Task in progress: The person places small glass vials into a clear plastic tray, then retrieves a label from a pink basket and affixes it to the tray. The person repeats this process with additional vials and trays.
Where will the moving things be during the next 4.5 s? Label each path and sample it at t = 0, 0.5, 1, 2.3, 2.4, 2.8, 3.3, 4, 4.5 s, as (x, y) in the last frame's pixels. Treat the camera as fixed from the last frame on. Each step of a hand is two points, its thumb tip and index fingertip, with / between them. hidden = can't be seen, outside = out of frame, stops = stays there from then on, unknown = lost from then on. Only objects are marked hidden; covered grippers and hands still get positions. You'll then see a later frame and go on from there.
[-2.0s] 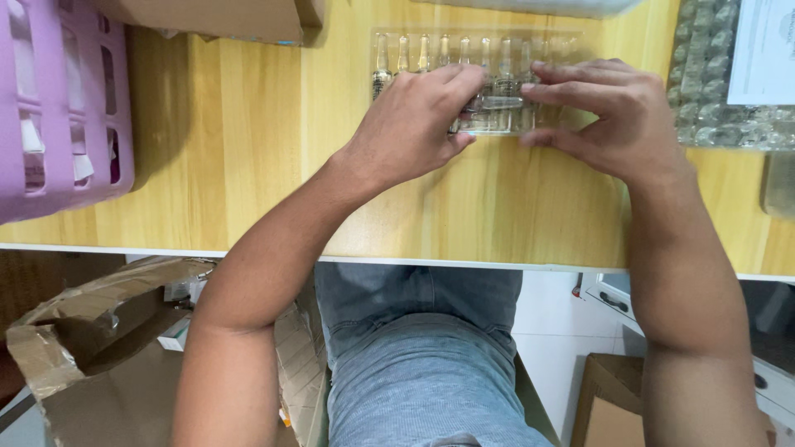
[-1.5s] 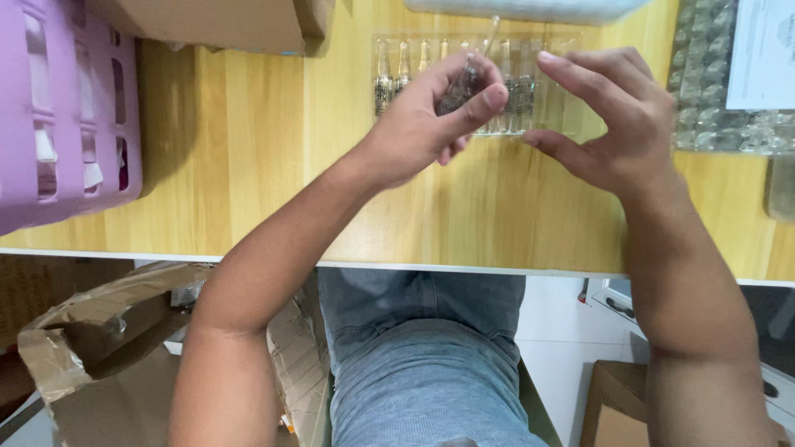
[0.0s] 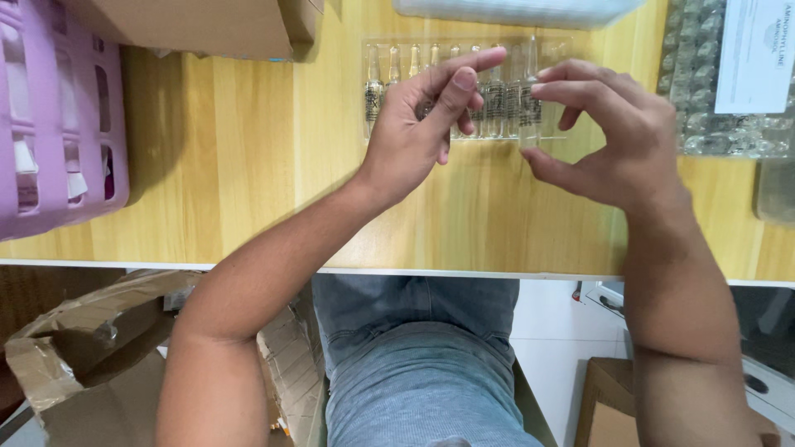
small glass ampoule: (426, 109) (431, 110) (432, 110) (475, 151) (476, 148) (472, 134) (479, 142) (558, 83) (555, 91)
left hand: (469, 84)/(501, 56) (475, 84)/(504, 80) (475, 88)/(496, 99) (436, 95)/(504, 106) (432, 93)/(499, 103) (448, 103)/(477, 108) (467, 112)/(517, 111) (506, 163)/(508, 73) (497, 159)/(499, 82)
right hand: (522, 143)/(534, 94) (542, 129)/(544, 87) (537, 134)/(538, 100) (479, 180)/(481, 128) (481, 175)/(484, 128) (486, 159)/(489, 138) (466, 180)/(505, 113) (555, 118)/(576, 46) (551, 132)/(555, 59)

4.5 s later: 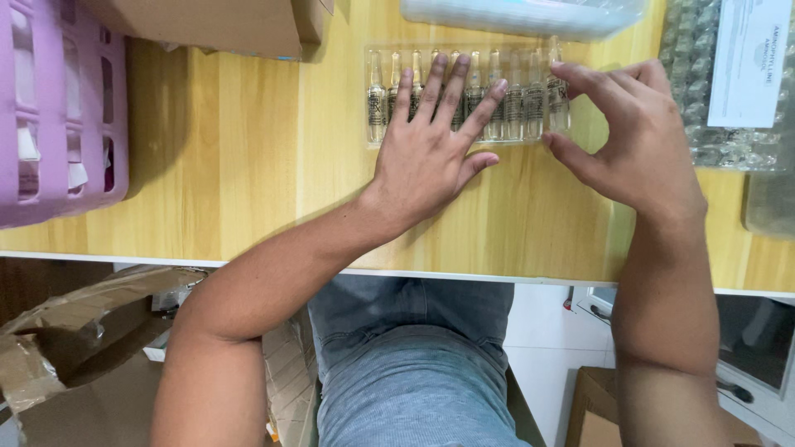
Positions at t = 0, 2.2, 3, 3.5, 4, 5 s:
small glass ampoule: (558, 97) hidden hidden hidden (536, 153) hidden
white printed paper label: hidden hidden outside outside outside (500, 74)
left hand: (498, 163)/(502, 88) outside outside outside outside (454, 41)/(467, 27)
right hand: (553, 138)/(559, 66) (376, 173)/(356, 150) outside outside outside (545, 75)/(573, 27)

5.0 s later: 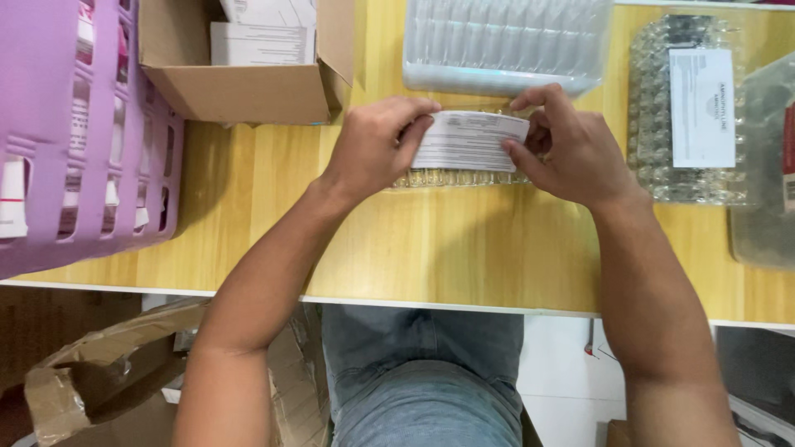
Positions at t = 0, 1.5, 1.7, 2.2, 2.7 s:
white printed paper label: (467, 140) (466, 160) (464, 162) (461, 170) (462, 169)
left hand: (428, 117)/(437, 107) (464, 198)/(456, 120) (456, 201)/(449, 114) (439, 200)/(452, 123) (454, 205)/(444, 115)
right hand: (506, 140)/(521, 104) (481, 190)/(491, 148) (482, 202)/(491, 152) (475, 211)/(488, 159) (468, 219)/(456, 116)

